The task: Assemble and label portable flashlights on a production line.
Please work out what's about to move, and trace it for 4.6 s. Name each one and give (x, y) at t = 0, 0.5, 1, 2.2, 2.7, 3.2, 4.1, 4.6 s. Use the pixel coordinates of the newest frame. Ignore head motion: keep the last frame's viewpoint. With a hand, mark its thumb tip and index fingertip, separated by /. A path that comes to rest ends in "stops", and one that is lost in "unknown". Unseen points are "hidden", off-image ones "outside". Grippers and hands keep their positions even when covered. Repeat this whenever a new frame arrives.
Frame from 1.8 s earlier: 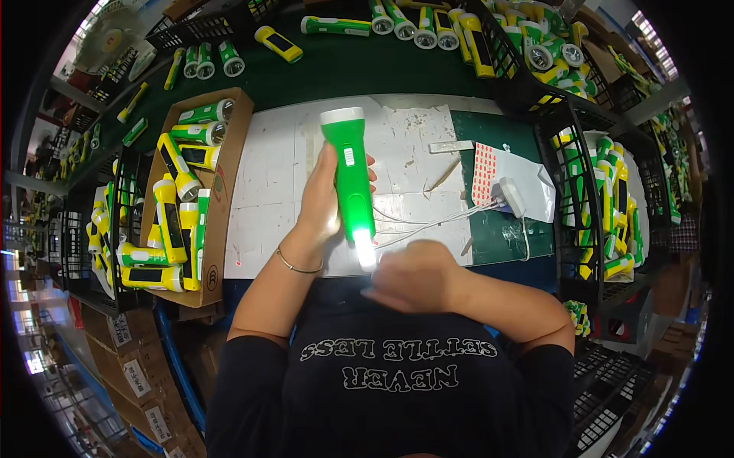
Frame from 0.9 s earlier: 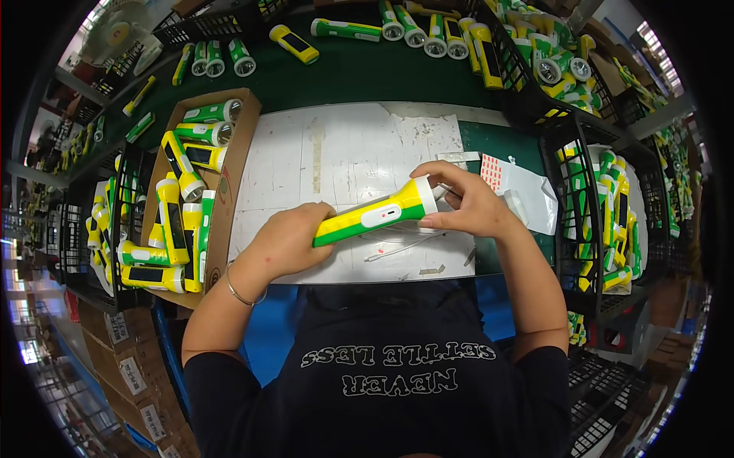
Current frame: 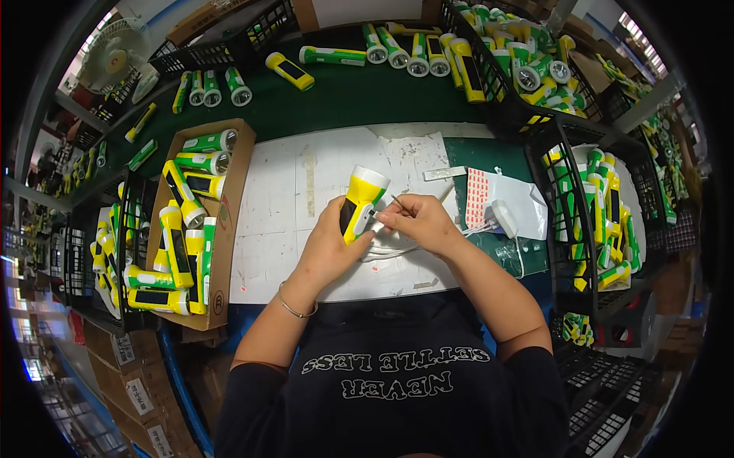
green and yellow flashlight: (360, 208) (366, 207) (408, 194) (603, 207) stops
green and yellow flashlight: (290, 71) (290, 71) (290, 71) (338, 126) (376, 211) (380, 230) (362, 225) (379, 233)
white multi-head charging cable: (422, 245) (422, 250) (452, 238) stops
left hand: (369, 238)/(347, 201) (369, 230)/(351, 193) (372, 179)/(382, 139) (320, 134)/(338, 114) (365, 178)/(389, 190) (371, 185)/(396, 195) (355, 188)/(371, 189) (385, 250)/(378, 212)
right hand: (379, 219)/(381, 223) (380, 217)/(383, 222) (429, 255)/(441, 223) (613, 208)/(615, 211) (634, 322)/(635, 306) unknown

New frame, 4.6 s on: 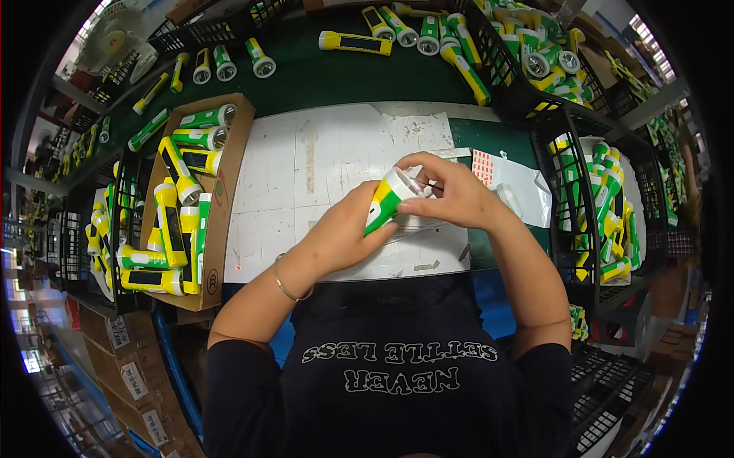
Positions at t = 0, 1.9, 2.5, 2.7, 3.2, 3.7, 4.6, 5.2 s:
green and yellow flashlight: (384, 206) (382, 162) (617, 188) (609, 183) (597, 178) (611, 169) (605, 162) (605, 162)
green and yellow flashlight: (354, 42) (354, 42) (371, 65) (371, 68) (357, 108) (375, 183) (395, 203) (394, 233)
left hand: (386, 228)/(380, 189) (391, 181)/(378, 147) (340, 75)/(346, 50) (342, 77)/(338, 55) (334, 67)/(364, 80) (372, 149)/(392, 155) (378, 164)/(404, 166) (400, 170)/(405, 166)
right hand: (408, 213)/(403, 164) (387, 216)/(393, 195) (603, 211)/(613, 219) (601, 211)/(616, 210) (595, 215)/(613, 190) (607, 180)/(621, 169) (385, 244)/(378, 243) (374, 272)/(369, 280)

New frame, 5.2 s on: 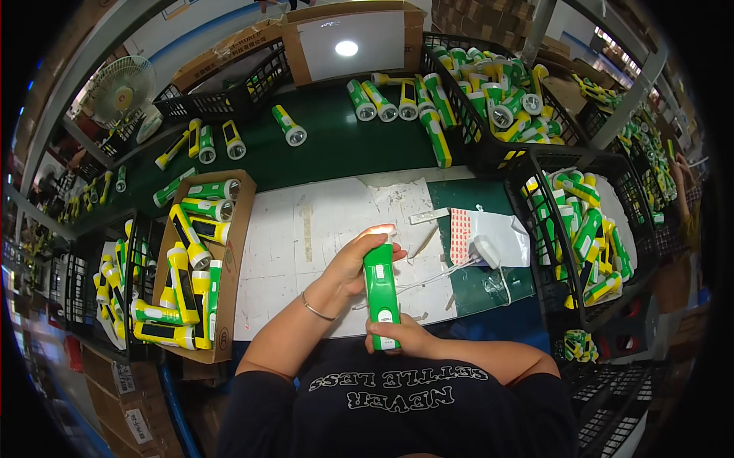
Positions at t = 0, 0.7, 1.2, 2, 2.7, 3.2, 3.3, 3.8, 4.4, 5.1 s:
green and yellow flashlight: (382, 291) (387, 287) (367, 261) (362, 264) (361, 267) (354, 265) (349, 265) (342, 259) (355, 253) (360, 251)
white multi-head charging cable: (427, 281) (427, 281) (427, 281) (427, 281) (427, 281) (427, 281) (427, 281) (427, 277) (394, 282) (397, 281)
left hand: (383, 236)/(388, 231) (382, 255)/(397, 251) (367, 243)/(371, 239) (374, 253)/(367, 237) (326, 298)/(324, 276) (326, 297)/(324, 273) (314, 297)/(312, 274) (350, 290)/(339, 257) (363, 283)/(350, 249) (361, 275)/(346, 240)
right hand: (368, 326)/(365, 334) (372, 320)/(370, 329) (403, 278)/(405, 275) (371, 289)/(398, 285) (405, 277)/(397, 231) (399, 281)/(390, 231) (400, 280)/(392, 229) (367, 285)/(368, 269) (379, 260)/(379, 261) (381, 258)/(386, 265)

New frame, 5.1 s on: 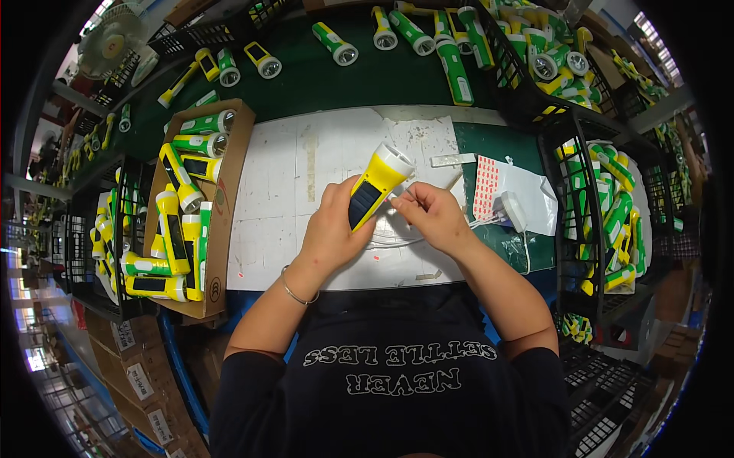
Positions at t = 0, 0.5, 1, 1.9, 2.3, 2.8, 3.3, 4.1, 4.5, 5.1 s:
green and yellow flashlight: (372, 195) (433, 171) (615, 190) (622, 182) (626, 192) hidden hidden hidden hidden hidden
green and yellow flashlight: (454, 71) (454, 71) (465, 75) (421, 139) (373, 181) (370, 204) (365, 206) (370, 223) (353, 211) (357, 198)
white multi-head charging cable: (415, 239) (505, 220) (505, 220) (505, 220) (505, 220) (505, 220) (505, 220) (505, 220) (505, 220) (409, 238)
left hand: (371, 221)/(356, 179) (403, 174)/(419, 152) (458, 90)/(429, 71) (405, 108)/(431, 122) (360, 148)/(384, 162) (360, 173)/(380, 175) (365, 181)/(373, 174) (331, 248)/(332, 219) (355, 251)/(349, 211) (368, 226)/(350, 187)
right hand: (395, 204)/(400, 212) (419, 226)/(410, 199) (605, 217)/(616, 229) (622, 207)/(628, 204) (477, 237)/(485, 230) (392, 233)/(397, 228) (370, 233)/(400, 233) (421, 239)/(411, 184) (388, 223)/(384, 183) (387, 200)/(387, 203)

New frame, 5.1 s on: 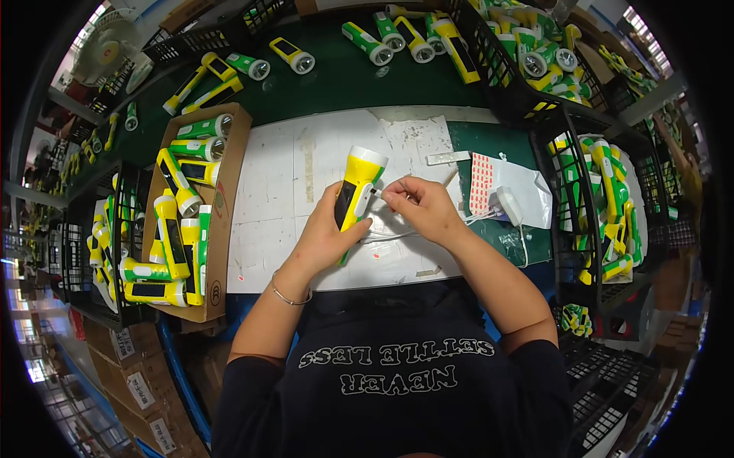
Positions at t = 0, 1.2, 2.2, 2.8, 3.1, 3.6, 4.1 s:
green and yellow flashlight: (357, 197) (354, 173) (598, 164) (628, 180) (620, 168) hidden hidden
green and yellow flashlight: (292, 55) (292, 55) (309, 45) (374, 148) (382, 175) (381, 199) (365, 205)
left hand: (368, 226)/(348, 188) (377, 189)/(360, 159) (310, 67)/(311, 40) (347, 116)/(376, 129) (371, 144)/(393, 154) (373, 163)/(391, 168) (342, 164)/(374, 175)
right hand: (386, 199)/(385, 202) (391, 220)/(396, 204) (602, 201)/(626, 177) (628, 214)/(639, 212) (615, 184)/(630, 172) (439, 221)/(447, 216) (400, 284)/(412, 277)

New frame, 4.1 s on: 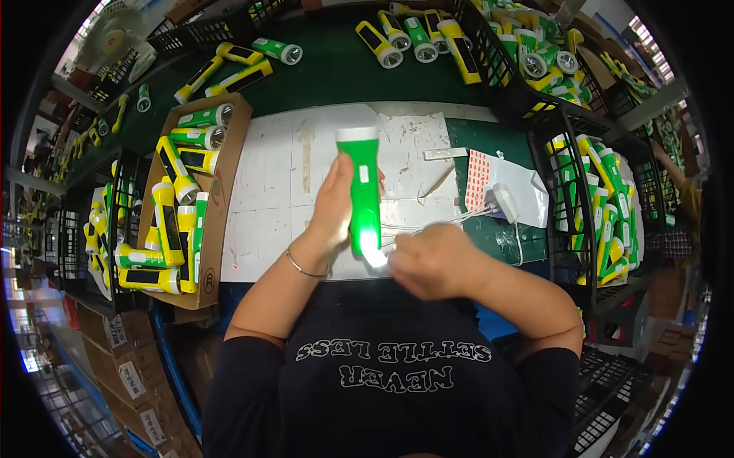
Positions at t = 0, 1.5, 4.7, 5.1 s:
green and yellow flashlight: (362, 192) (333, 204) hidden hidden
green and yellow flashlight: (239, 78) (239, 78) (339, 113) (373, 162)
white multi-head charging cable: (434, 223) (402, 235) (437, 220) (437, 220)
left hand: (341, 153)/(373, 166) (330, 224)/(344, 189) (316, 83)/(351, 85) (353, 124)/(386, 140)
right hand: (395, 276)/(407, 268) (373, 214)/(377, 194) (614, 205)/(626, 201) (522, 212)/(531, 193)

